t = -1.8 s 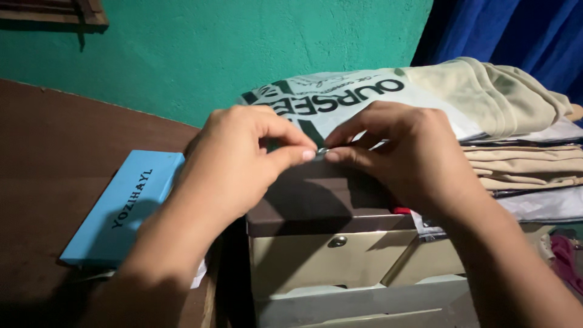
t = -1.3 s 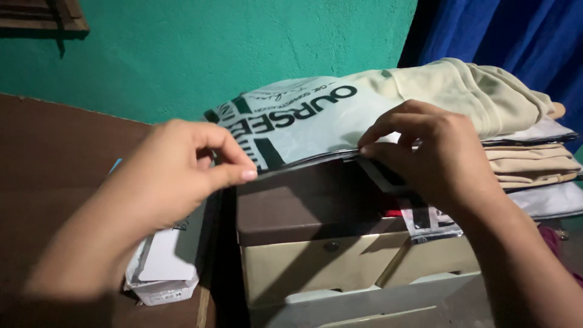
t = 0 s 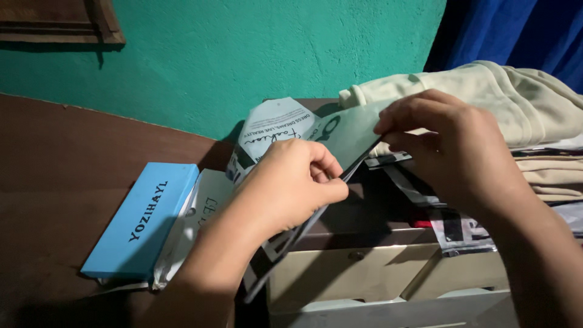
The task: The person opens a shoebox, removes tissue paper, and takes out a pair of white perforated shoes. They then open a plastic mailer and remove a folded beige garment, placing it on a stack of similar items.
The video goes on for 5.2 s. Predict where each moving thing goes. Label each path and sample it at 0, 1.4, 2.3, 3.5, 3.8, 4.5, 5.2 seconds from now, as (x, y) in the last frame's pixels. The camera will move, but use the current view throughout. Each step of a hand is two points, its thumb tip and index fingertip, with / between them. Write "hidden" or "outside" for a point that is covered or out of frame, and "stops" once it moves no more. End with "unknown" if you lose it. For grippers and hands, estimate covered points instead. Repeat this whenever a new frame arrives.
frosted printed zip bag: (296, 132) (291, 153) (296, 154) (301, 141) (293, 139) (284, 144) (280, 149)
folded cream garment: (487, 98) (487, 98) (487, 98) (487, 98) (487, 98) (444, 113) (461, 103)
left hand: (338, 190)/(332, 183) (221, 97)/(221, 81) (294, 41)/(299, 39) (280, 66)/(295, 55) (268, 69)/(285, 54) (258, 83)/(278, 67) (256, 88)/(273, 72)
right hand: (394, 140)/(383, 126) (386, 152)/(385, 136) (359, 112)/(336, 130) (544, 116)/(550, 127) (513, 136)/(514, 115) (506, 92)/(503, 114) (553, 53)/(522, 64)

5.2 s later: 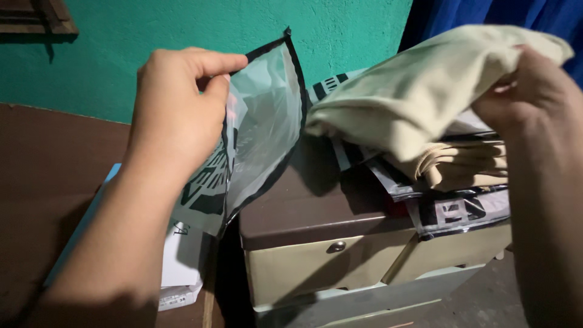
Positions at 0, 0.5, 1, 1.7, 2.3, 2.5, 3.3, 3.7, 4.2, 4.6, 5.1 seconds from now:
frosted printed zip bag: (248, 141) (249, 137) (253, 111) (284, 126) (270, 138) (261, 145) (264, 178) stops
frosted printed zip bag: (383, 146) (383, 146) (383, 146) (383, 146) (362, 84) (367, 58) (282, 71) (215, 80) (181, 128) (216, 135) (242, 121)
folded cream garment: (433, 87) (460, 88) (472, 95) (517, 92) stops
left hand: (222, 76)/(241, 59) (223, 76)/(244, 62) (213, 58)/(230, 15) (255, 170)/(269, 156) (224, 210)/(282, 181) (265, 206)/(308, 189) (279, 133)/(267, 144) (172, 47)/(179, 40) (73, 77)/(66, 63) (84, 114)/(84, 114) (303, 108)/(282, 82)
right hand: (517, 37)/(489, 49) (541, 71)/(532, 67) (543, 64)/(572, 56) (356, 149)/(361, 89) (383, 74)/(394, 63) (396, 27)/(400, 21) (326, 56)/(314, 59) (230, 59)/(227, 49) (264, 105)/(251, 88) (339, 102)/(345, 82) (309, 103)/(313, 84)

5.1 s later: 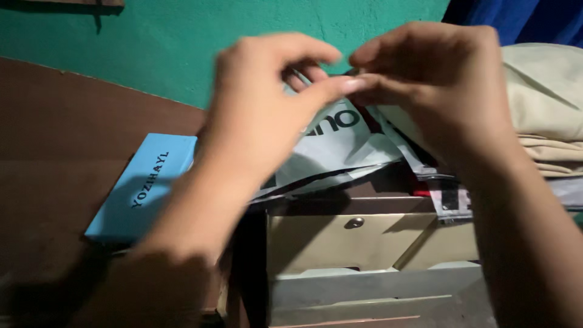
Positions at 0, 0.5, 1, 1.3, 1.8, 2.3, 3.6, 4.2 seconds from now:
frosted printed zip bag: (301, 87) (316, 114) (312, 131) (299, 157) (291, 163) (308, 162) (299, 148) (303, 144)
left hand: (353, 84)/(335, 57) (246, 99)/(244, 97) (235, 126)/(244, 104) (284, 122)/(267, 90) (235, 154)/(224, 132) (295, 154)/(292, 145) (203, 83)/(244, 83) (244, 132)/(275, 77)
right hand: (357, 81)/(362, 63) (471, 39)/outside (440, 62)/(452, 19) (286, 115)/(291, 100) (323, 149)/(328, 133) (337, 149)/(336, 134) (380, 148)/(385, 131) (372, 153)/(379, 146)

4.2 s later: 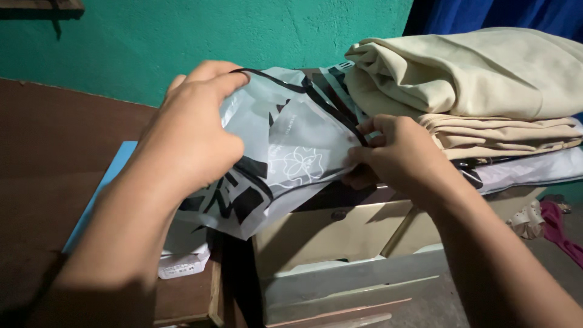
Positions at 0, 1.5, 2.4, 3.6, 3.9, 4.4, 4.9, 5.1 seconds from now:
frosted printed zip bag: (278, 146) (306, 145) (285, 145) (237, 166) (248, 165) (235, 161) (229, 155) (229, 151)
folded cream garment: (469, 75) (469, 75) (481, 73) (403, 140) (436, 137) (432, 149) (426, 156) (413, 167)
left hand: (214, 139)/(242, 79) (287, 120)/(307, 63) (269, 113)/(287, 60) (246, 38)/(266, 57) (280, 44)/(296, 67) (266, 48)/(277, 66) (266, 72)/(290, 47) (289, 56)/(299, 68)
right hand: (348, 149)/(355, 141) (570, 70)/(538, 108) (578, 57)/(532, 37) (537, 121)/(499, 97) (497, 125)/(465, 104) (507, 121)/(475, 97) (515, 157)/(483, 131) (491, 173)/(462, 147)

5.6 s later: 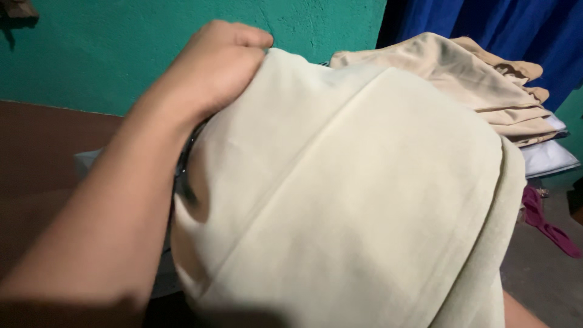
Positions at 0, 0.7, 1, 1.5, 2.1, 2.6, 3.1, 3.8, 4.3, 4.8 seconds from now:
frosted printed zip bag: (185, 159) (236, 36) (213, 85) (229, 65) (252, 74) (128, 137) (217, 72) (143, 113) (163, 100) (239, 98)
folded cream garment: (351, 191) (339, 192) (340, 173) (338, 157) (308, 185) (302, 187) (306, 151) (322, 147) (305, 152) (335, 185)
left hand: (263, 57)/(265, 66) (247, 86)/(284, 67) (203, 118)/(212, 109) (222, 92)/(223, 99) (243, 72)/(256, 59) (271, 57)/(297, 29) (179, 121)/(200, 102) (274, 71)/(258, 61) (276, 41)/(275, 45) (325, 154)/(323, 128)
right hand: (421, 183)/(399, 159) (378, 162)/(359, 140) (364, 158)/(348, 137) (355, 146)/(340, 125) (325, 139)/(314, 118) (298, 150)/(294, 120) (283, 135)/(277, 113) (284, 94)/(273, 91) (273, 82)/(264, 86) (278, 75)/(267, 83)

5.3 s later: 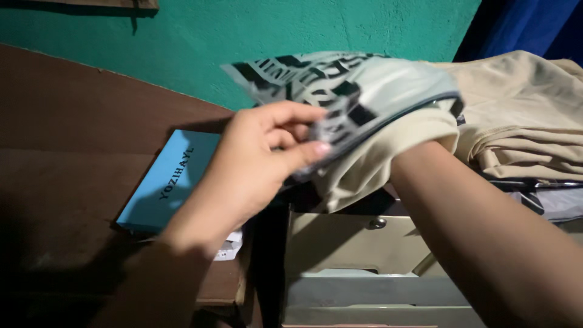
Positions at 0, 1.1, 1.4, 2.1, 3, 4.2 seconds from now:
frosted printed zip bag: (337, 100) (311, 110) (323, 103) (318, 108) (343, 132) (302, 83)
folded cream garment: (378, 150) (350, 160) (357, 126) (344, 135) (335, 118) (293, 83)
left hand: (318, 156)/(322, 122) (290, 104)/(299, 112) (325, 90)/(333, 102) (319, 151)/(322, 129) (312, 182)/(314, 173) outside
right hand: (353, 77)/(338, 88) (382, 106)/(351, 119) (369, 103)/(345, 99) (351, 119)/(338, 120) (409, 30)/(371, 48) (348, 77)/(327, 68)

